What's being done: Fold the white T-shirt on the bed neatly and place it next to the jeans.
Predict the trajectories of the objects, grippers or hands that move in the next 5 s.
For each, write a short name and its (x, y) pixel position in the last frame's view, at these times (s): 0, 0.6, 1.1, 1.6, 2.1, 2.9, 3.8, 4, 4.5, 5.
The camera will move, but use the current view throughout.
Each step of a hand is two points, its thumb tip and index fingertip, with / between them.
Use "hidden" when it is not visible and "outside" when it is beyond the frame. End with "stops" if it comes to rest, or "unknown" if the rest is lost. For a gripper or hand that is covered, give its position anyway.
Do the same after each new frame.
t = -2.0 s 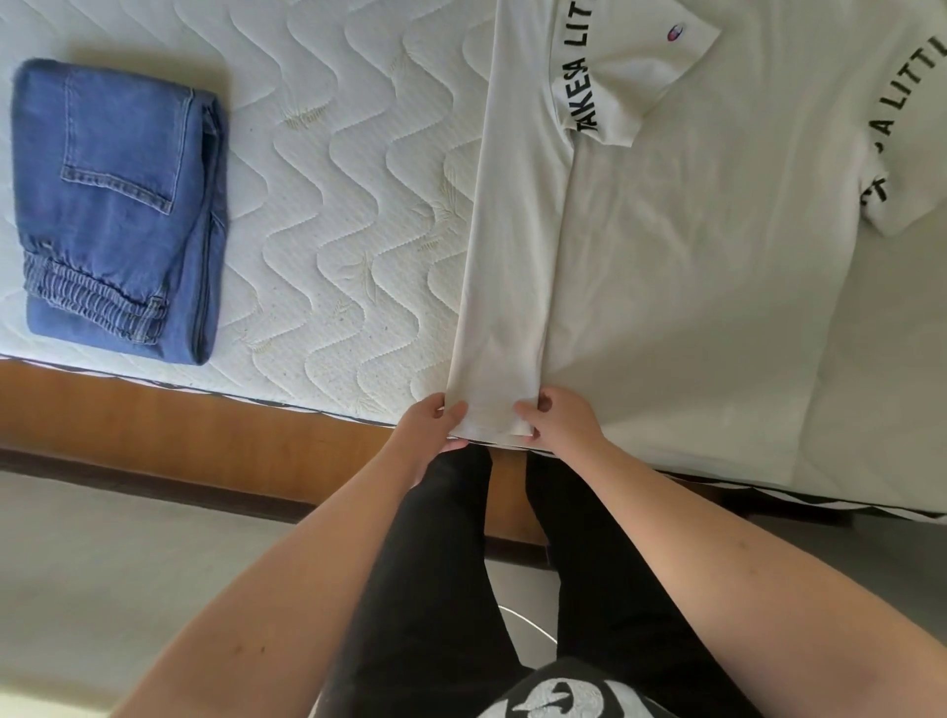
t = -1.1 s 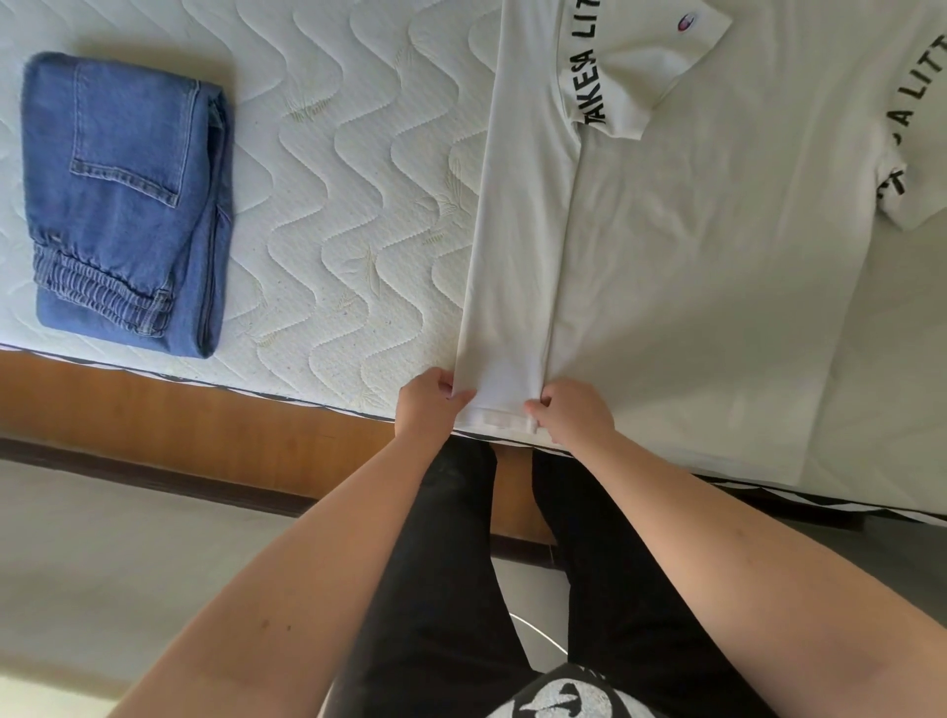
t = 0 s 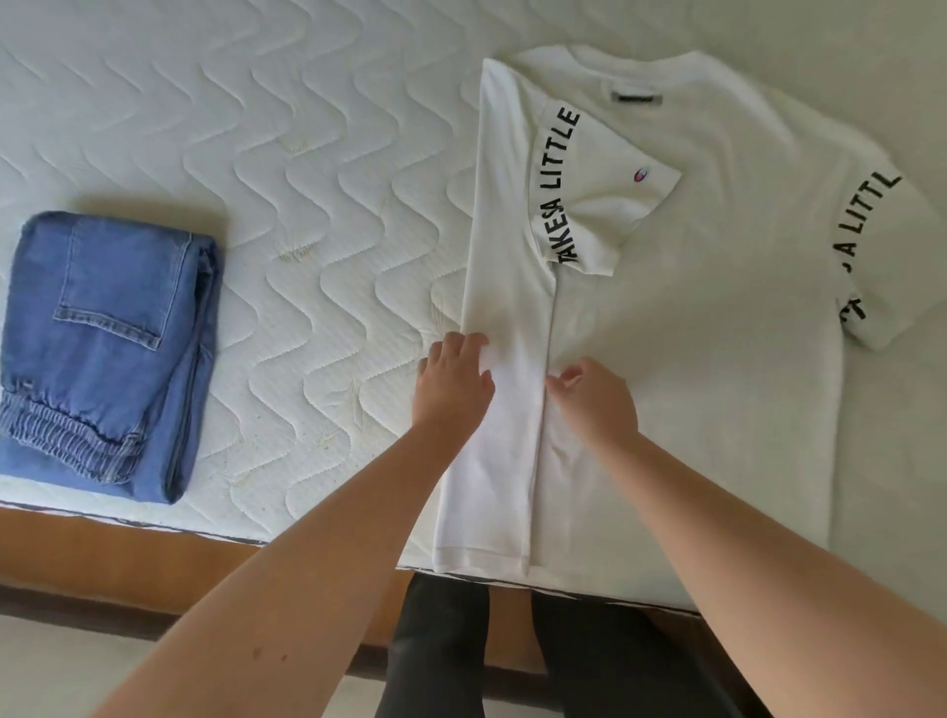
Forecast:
white T-shirt with black lettering: (654, 318) (644, 317) (644, 323) (646, 316) (644, 325) (639, 337) (660, 337) (655, 335) (670, 318) (683, 304)
left hand: (484, 369)/(480, 333) (533, 181)/(545, 152) (564, 108)/(585, 109) (542, 109)/(534, 96) (528, 165)/(518, 171) (548, 244)/(552, 200) (789, 215)/(806, 181) (772, 144)/(811, 114) (805, 100)/(802, 97) (801, 86)/(808, 91)
right hand: (553, 376)/(564, 380) (600, 205)/(614, 221) (624, 222)/(634, 204) (585, 278)/(568, 232) (606, 261)/(607, 240) (573, 321)/(583, 289) (890, 289)/(930, 264) (897, 283)/outside outside (916, 150)/(928, 156)

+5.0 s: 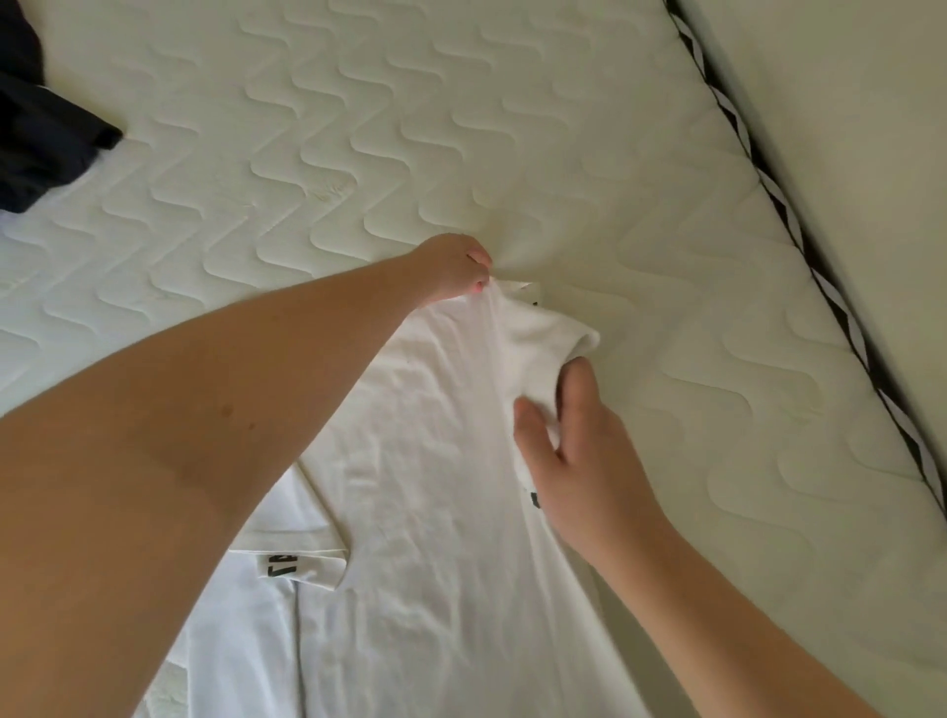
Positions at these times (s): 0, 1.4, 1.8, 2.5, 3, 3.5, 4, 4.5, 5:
white T-shirt with black lettering: (414, 577) (386, 589) (382, 581) (383, 570) (377, 571) (377, 571) (375, 576) (375, 567) (381, 563)
left hand: (477, 272)/(490, 270) (449, 286)/(458, 263) (469, 442)/(452, 479) (458, 599)/(461, 592) outside outside outside outside outside
right hand: (516, 399)/(534, 399) (459, 547)/(470, 506) (489, 638)/(508, 597) outside outside outside outside outside outside

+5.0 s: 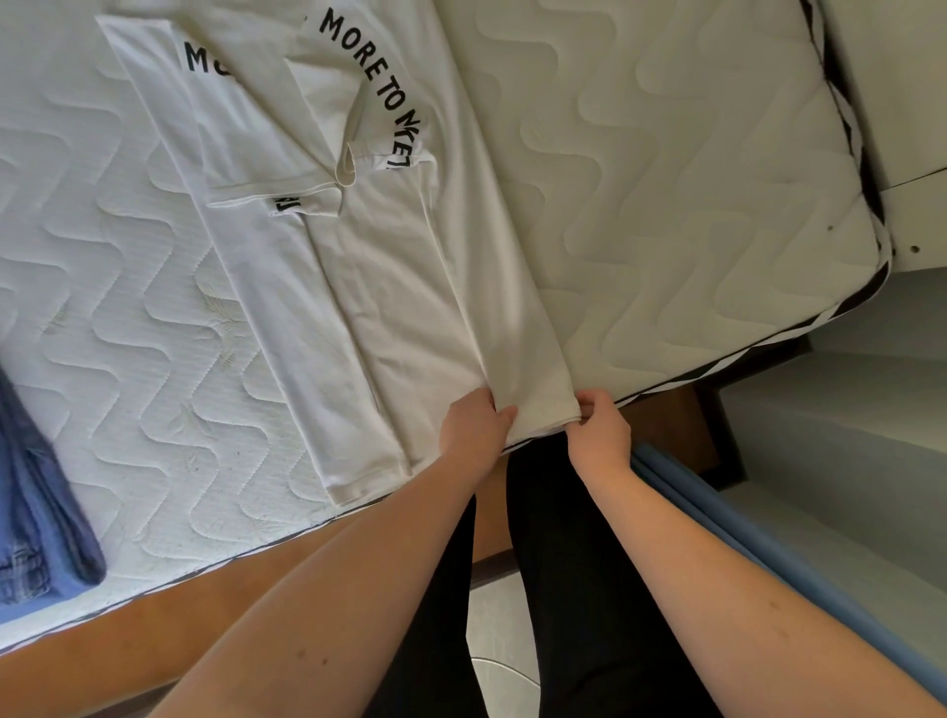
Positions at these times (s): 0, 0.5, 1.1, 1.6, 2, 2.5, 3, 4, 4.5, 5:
white T-shirt with black lettering: (373, 225) (372, 223) (374, 220) (365, 222) (363, 220) (356, 219) (354, 215) stops
left hand: (510, 401)/(497, 412) (479, 356)/(478, 377) (452, 296)/(448, 287) (441, 255)/(432, 253) (444, 196)/(427, 199) (419, 158)/(399, 159) (368, 97)/(358, 98) outside outside outside
right hand: (574, 413)/(572, 397) (583, 416)/(574, 399) (549, 349)/(563, 354) (523, 304)/(540, 288) (501, 214)/(521, 210) (465, 131)/(487, 129) (442, 57)/(464, 59) outside outside outside

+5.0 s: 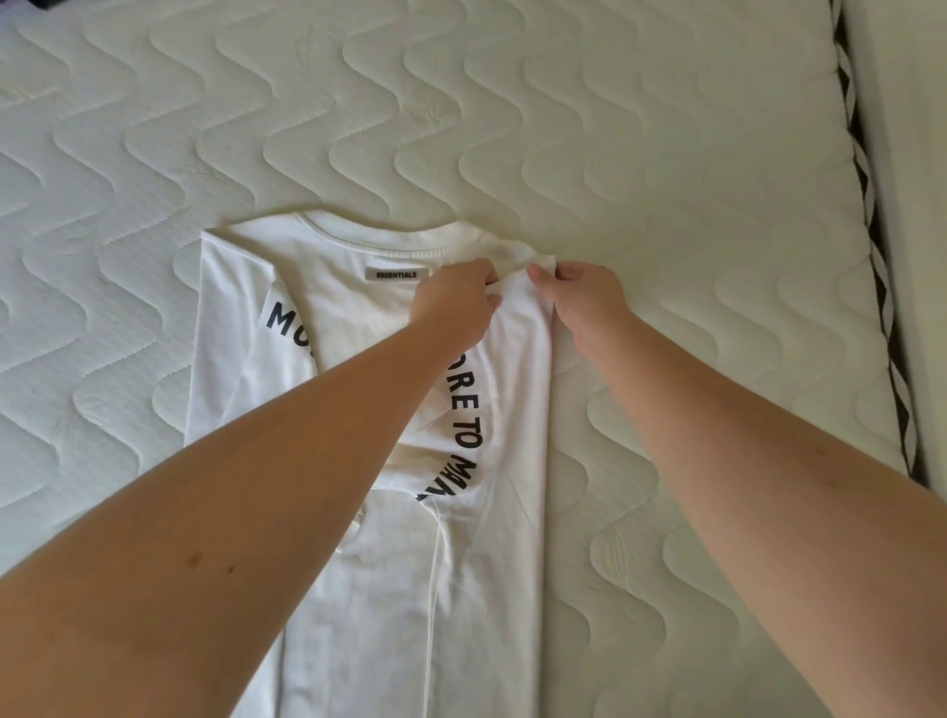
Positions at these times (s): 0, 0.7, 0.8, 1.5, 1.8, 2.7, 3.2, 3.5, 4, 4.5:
white T-shirt with black lettering: (367, 533) (368, 536) (367, 539) (361, 555) (358, 562) (358, 554) (364, 549) (367, 540) (369, 538) (373, 544)
left hand: (493, 288)/(488, 283) (445, 355)/(412, 314) (416, 378)/(385, 330) (413, 439)/(360, 389) (326, 418)/(353, 425) (391, 480)/(398, 465) (480, 319)/(479, 283) (530, 274)/(528, 272) (499, 289)/(484, 282) (448, 345)/(404, 313)
right hand: (531, 268)/(536, 278) (549, 303)/(549, 293) (513, 353)/(500, 342) (429, 481)/(427, 475) (439, 492)/(446, 458) (455, 531)/(431, 471) (544, 368)/(566, 339) (546, 290)/(551, 301) (545, 265)/(558, 260) (544, 259)/(562, 254)

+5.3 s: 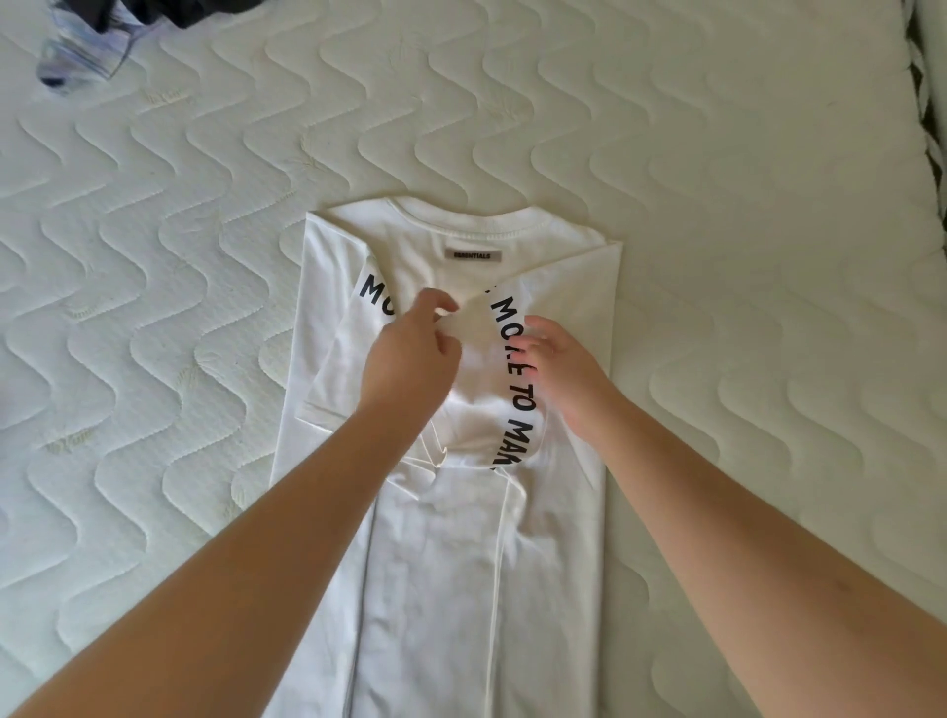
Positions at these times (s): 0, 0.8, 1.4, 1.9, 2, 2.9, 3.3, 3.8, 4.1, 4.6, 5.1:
white T-shirt with black lettering: (441, 503) (438, 501) (437, 497) (435, 501) (436, 503) (443, 494) (441, 487) (440, 488) (438, 490) (439, 487) (437, 480)
left hand: (437, 330)/(452, 301) (445, 445)/(465, 407) (457, 454)/(470, 405) (430, 473)/(463, 420) (444, 475)/(462, 431) (399, 327)/(379, 279) (412, 303)/(395, 257) (415, 306)/(398, 259) (477, 273)/(470, 261) (608, 252)/(602, 257) (618, 261)/(604, 254)
right hand: (532, 347)/(523, 320) (505, 282)/(503, 286) (509, 343)/(533, 348) (535, 407)/(567, 384) (548, 398)/(563, 382) (501, 334)/(517, 288) (502, 337)/(518, 292) (499, 336)/(514, 292) (586, 287)/(599, 266) (630, 277)/(621, 291) (601, 283)/(617, 286)

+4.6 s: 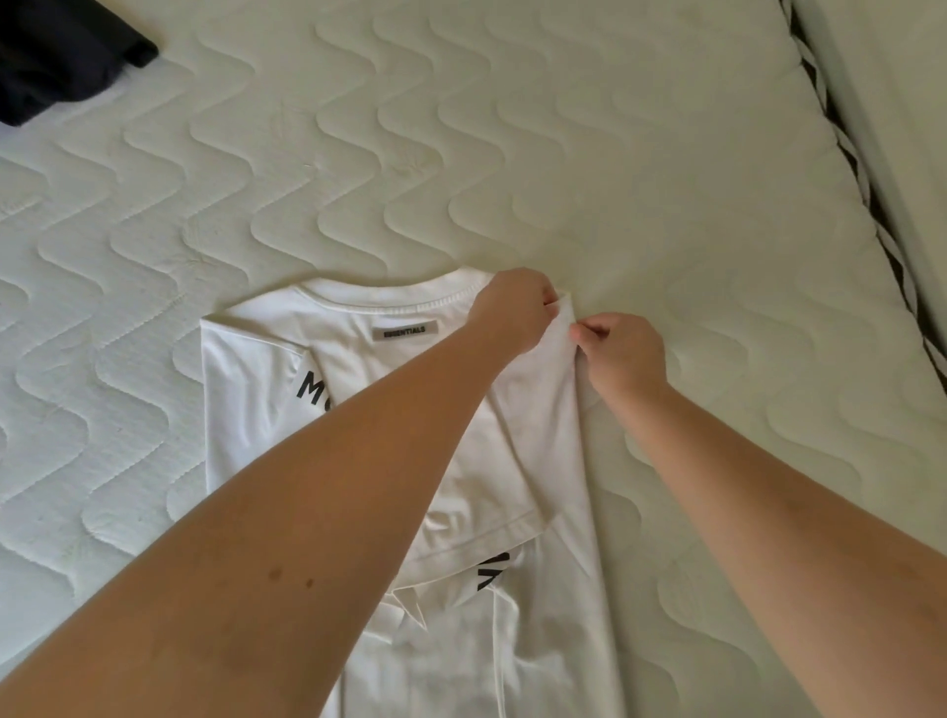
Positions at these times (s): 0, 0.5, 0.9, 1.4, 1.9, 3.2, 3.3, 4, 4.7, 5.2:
white T-shirt with black lettering: (414, 614) (410, 610) (407, 616) (411, 617) (414, 620) (425, 612) (427, 610) (416, 615) (422, 616) (419, 654)
left hand: (551, 302)/(546, 306) (564, 310)/(548, 302) (575, 328)/(560, 294) (570, 312)/(571, 271) (421, 297)/(412, 276) (284, 302)/(273, 293) (278, 291)/(272, 284) (217, 325)/(211, 317) (251, 402)/(222, 400) (234, 564)/(224, 587)
right hand: (580, 325)/(573, 340) (551, 338)/(568, 335) (548, 371)/(590, 382) (565, 393)/(587, 409) (553, 295)/(569, 294) (476, 273)/(488, 259) (474, 271)/(486, 259) (574, 306)/(585, 310) (546, 403)/(576, 403) (587, 611)/(619, 659)

